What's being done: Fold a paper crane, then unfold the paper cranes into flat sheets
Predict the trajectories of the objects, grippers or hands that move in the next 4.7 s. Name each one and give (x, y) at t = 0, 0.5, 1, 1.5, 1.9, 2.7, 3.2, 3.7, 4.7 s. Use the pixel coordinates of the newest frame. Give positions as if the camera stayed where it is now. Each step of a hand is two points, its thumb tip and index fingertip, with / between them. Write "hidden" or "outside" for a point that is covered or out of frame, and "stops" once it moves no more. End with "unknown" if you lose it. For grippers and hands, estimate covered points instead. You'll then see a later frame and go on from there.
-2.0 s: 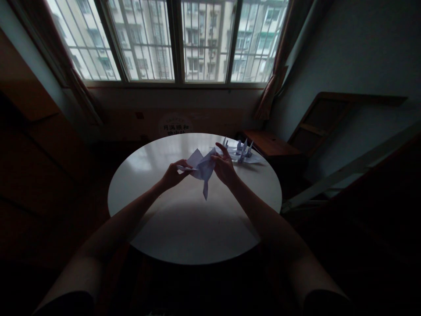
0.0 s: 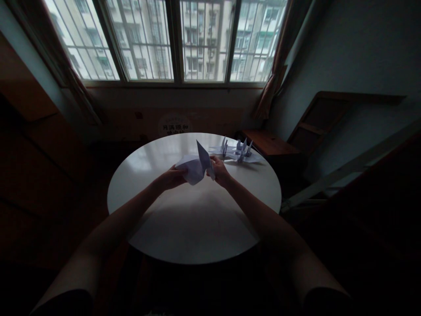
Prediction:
white paper crane sheet: (198, 168) (196, 165) (191, 158) (196, 167) (195, 165) (190, 158) (198, 161) (193, 172) (153, 164)
left hand: (188, 171)/(192, 165) (186, 167)/(191, 163) (181, 156)/(184, 155) (188, 163)/(191, 162) (185, 161)/(189, 160) (173, 152)/(179, 149) (185, 162)/(185, 160) (183, 170)/(178, 156) (172, 167)/(171, 161)
right hand: (205, 156)/(208, 160) (207, 155)/(210, 157) (208, 156)/(211, 153) (201, 168)/(204, 163) (205, 164)/(207, 165) (206, 160)/(209, 163) (225, 146)/(213, 149) (207, 175)/(202, 169) (233, 151)/(243, 142)

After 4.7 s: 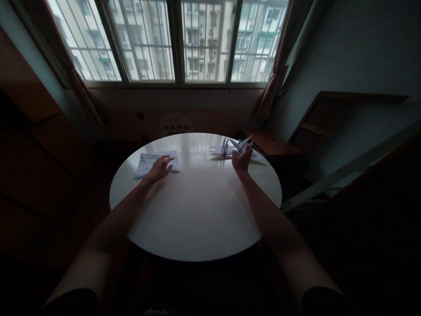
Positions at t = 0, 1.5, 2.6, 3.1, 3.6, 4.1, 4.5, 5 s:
white paper crane sheet: (239, 146) (198, 163) (198, 163) (198, 161) (195, 166) (192, 162) (197, 169) (195, 166)
left hand: (174, 167)/(173, 161) (194, 168)/(188, 154) (195, 170)/(193, 169) (196, 170)/(194, 169) (194, 168)/(193, 167) (191, 164)/(190, 166) (195, 172)/(194, 172) (192, 167)/(189, 170)
right hand: (234, 151)/(245, 142) (199, 167)/(203, 156) (198, 168)/(203, 160) (197, 168)/(201, 163) (194, 179)/(192, 177) (195, 179)/(189, 164) (201, 165)/(205, 146) (204, 160)/(204, 158)

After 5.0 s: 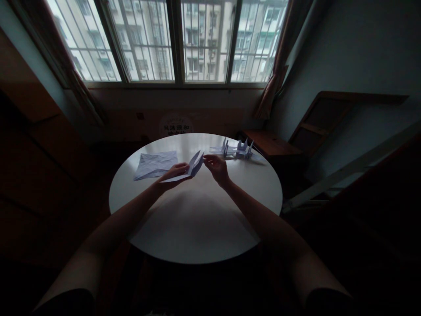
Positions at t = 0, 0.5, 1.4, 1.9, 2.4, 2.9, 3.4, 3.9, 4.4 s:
left hand: (191, 167)/(188, 170) (183, 158)/(180, 159) (193, 170)/(193, 172) (196, 170)/(194, 172) (192, 168)/(189, 164) (192, 169)/(191, 165) stops
right hand: (203, 161)/(203, 158) (197, 183)/(194, 183) (205, 159)/(200, 171) (193, 176)/(198, 175) (198, 168)/(200, 169) (194, 171)/(199, 170) (195, 172)/(195, 166) (198, 166)/(197, 169) (200, 166)/(201, 160)

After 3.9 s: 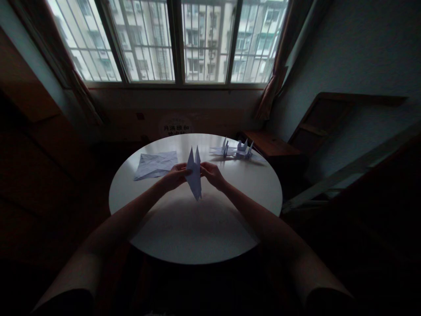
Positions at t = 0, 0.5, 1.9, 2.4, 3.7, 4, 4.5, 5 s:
white paper crane sheet: (194, 173) (196, 172) (196, 168) (199, 165) (201, 159) (201, 160) (200, 161) (198, 165)
left hand: (192, 171)/(194, 167) (191, 171)/(193, 166) (188, 167)/(188, 163) (190, 168)/(190, 162) (183, 161)/(180, 159) (182, 159)/(179, 157) (177, 156)/(175, 151) (181, 164)/(182, 155)
right hand: (198, 167)/(197, 169) (200, 167)/(200, 160) (208, 157)/(209, 158) (211, 155)/(212, 156) (220, 153)/(220, 153) (220, 153)/(221, 154) (221, 153)/(221, 150) (226, 146)/(213, 149)

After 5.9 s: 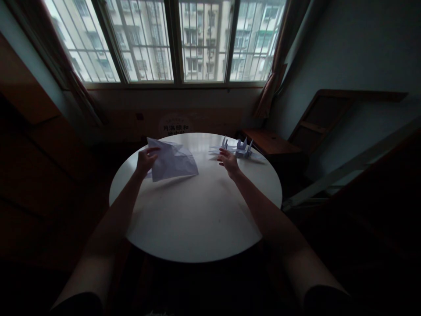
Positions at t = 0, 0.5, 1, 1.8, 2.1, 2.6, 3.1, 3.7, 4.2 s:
white paper crane sheet: (172, 161) (165, 162) (165, 162) (159, 164) stops
white paper crane sheet: (241, 147) (241, 147) (242, 149) (194, 156) (191, 159) (196, 160) (197, 160) (193, 161) (188, 170)
left hand: (158, 156)/(159, 149) (173, 167)/(173, 158) (176, 169)/(177, 165) (198, 162)/(196, 152) (194, 166)/(194, 164) (194, 166)/(198, 167) (194, 166)/(196, 166) (192, 163)/(192, 166) (189, 164)/(187, 165)
right hand: (219, 155)/(218, 149) (239, 155)/(241, 149) (235, 156)/(243, 149) (207, 153)/(202, 151) (199, 162)/(201, 165) (195, 165)/(198, 168) (196, 167)/(200, 167) (196, 166)/(201, 164) (193, 176)/(194, 179)

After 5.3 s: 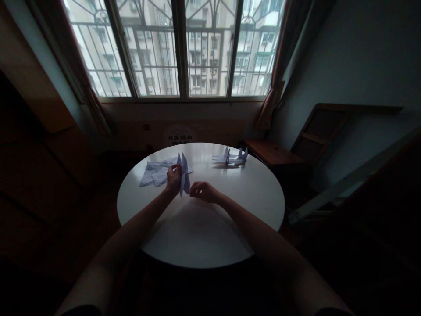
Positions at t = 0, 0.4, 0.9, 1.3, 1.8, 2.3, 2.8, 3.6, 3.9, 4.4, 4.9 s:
white paper crane sheet: (191, 177) (189, 178) (199, 172) (199, 173) (197, 170) (195, 170) (197, 172) (198, 175) stops
right hand: (190, 196)/(191, 196) (197, 177)/(197, 179) (201, 172)/(202, 173) (200, 174)/(203, 173) (198, 174)/(202, 177) (195, 179)/(199, 180) (200, 172)/(201, 178) (198, 174)/(200, 175) (201, 172)/(201, 171) (207, 169)/(205, 171) (207, 169)/(206, 169)

